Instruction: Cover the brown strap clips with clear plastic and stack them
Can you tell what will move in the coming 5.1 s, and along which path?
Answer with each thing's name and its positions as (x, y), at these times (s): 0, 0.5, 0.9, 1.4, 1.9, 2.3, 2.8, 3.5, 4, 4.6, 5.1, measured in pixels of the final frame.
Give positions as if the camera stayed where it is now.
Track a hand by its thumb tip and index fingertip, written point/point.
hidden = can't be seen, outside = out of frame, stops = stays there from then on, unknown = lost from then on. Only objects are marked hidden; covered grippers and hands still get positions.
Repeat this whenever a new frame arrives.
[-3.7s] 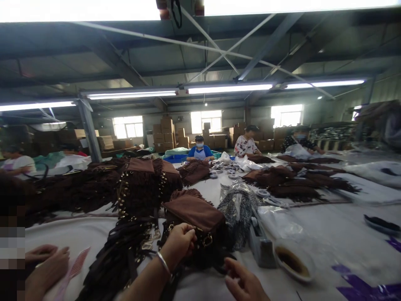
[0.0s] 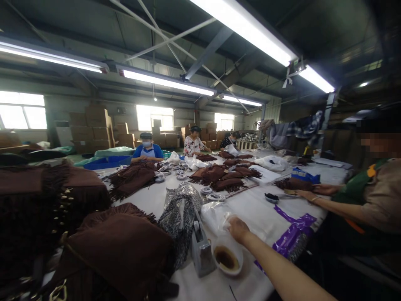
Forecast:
small clear plastic bag: hidden (225, 223) (222, 252) outside outside outside outside outside outside outside outside
right hand: (226, 224)/(225, 220) (225, 224)/(226, 225) (226, 250)/(231, 260) outside outside outside outside outside outside outside outside

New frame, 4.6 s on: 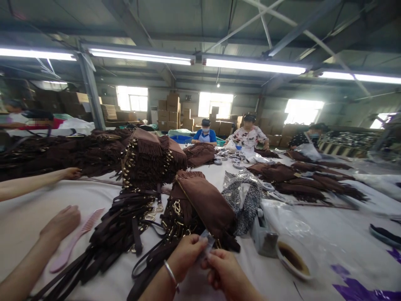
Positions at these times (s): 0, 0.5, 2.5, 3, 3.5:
right hand: (207, 252)/(207, 259) (213, 242)/(211, 247) (268, 223)/(274, 227) (280, 240)/(277, 242) (280, 253)/(278, 259)

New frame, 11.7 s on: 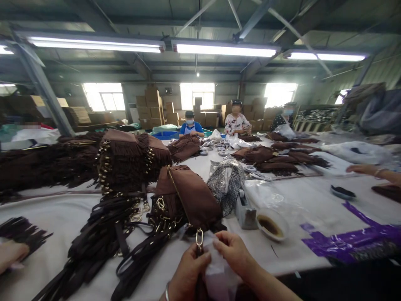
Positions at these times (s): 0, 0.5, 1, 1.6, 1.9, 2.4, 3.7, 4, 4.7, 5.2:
brown strap with gold clip: (199, 249) (202, 256) (205, 255) (210, 254) (211, 255) (211, 260) (219, 286) (216, 283) (220, 280) (228, 273)
long clear plastic sleeve: (215, 263) (219, 271) (239, 290) outside outside outside (222, 293) (218, 289) (223, 283) (225, 267)
left hand: (213, 254)/(213, 245) (214, 261)/(210, 260) unknown
right hand: (213, 245)/(212, 246) (217, 239)/(220, 247) (231, 271)/(240, 282) (227, 286)/(229, 296) (226, 282)/(229, 294) (221, 286)/(218, 283) (214, 262)/(222, 282) (214, 242)/(218, 259) (220, 251)/(223, 262) (214, 228)/(215, 234)

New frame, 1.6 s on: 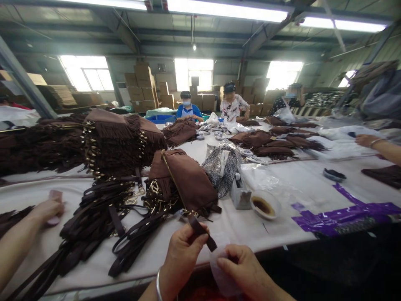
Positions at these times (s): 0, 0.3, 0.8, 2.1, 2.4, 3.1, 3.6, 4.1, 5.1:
brown strap with gold clip: (204, 234) (204, 236) (204, 239) (212, 261) (209, 259) (213, 256) (220, 250) (216, 245) (198, 232)
long clear plastic sleeve: (223, 274) (224, 275) (217, 276) (214, 267) (211, 264) (216, 259) (218, 245) (213, 238) (200, 226)
left hand: (208, 235)/(208, 230) (208, 239)/(209, 235) (211, 245)/(212, 239) (202, 214)/(202, 217) (205, 218)/(203, 218) (205, 216)/(203, 217) (201, 217)/(203, 214) (200, 215)/(201, 215) (206, 233)/(207, 240)
right hand: (219, 261)/(221, 269) (218, 258)/(221, 267) (213, 263)/(211, 259) (207, 241)/(215, 257) (208, 223)/(211, 237) (213, 231)/(216, 241) (208, 210)/(209, 215) (205, 215)/(206, 221) (198, 211)/(203, 211)

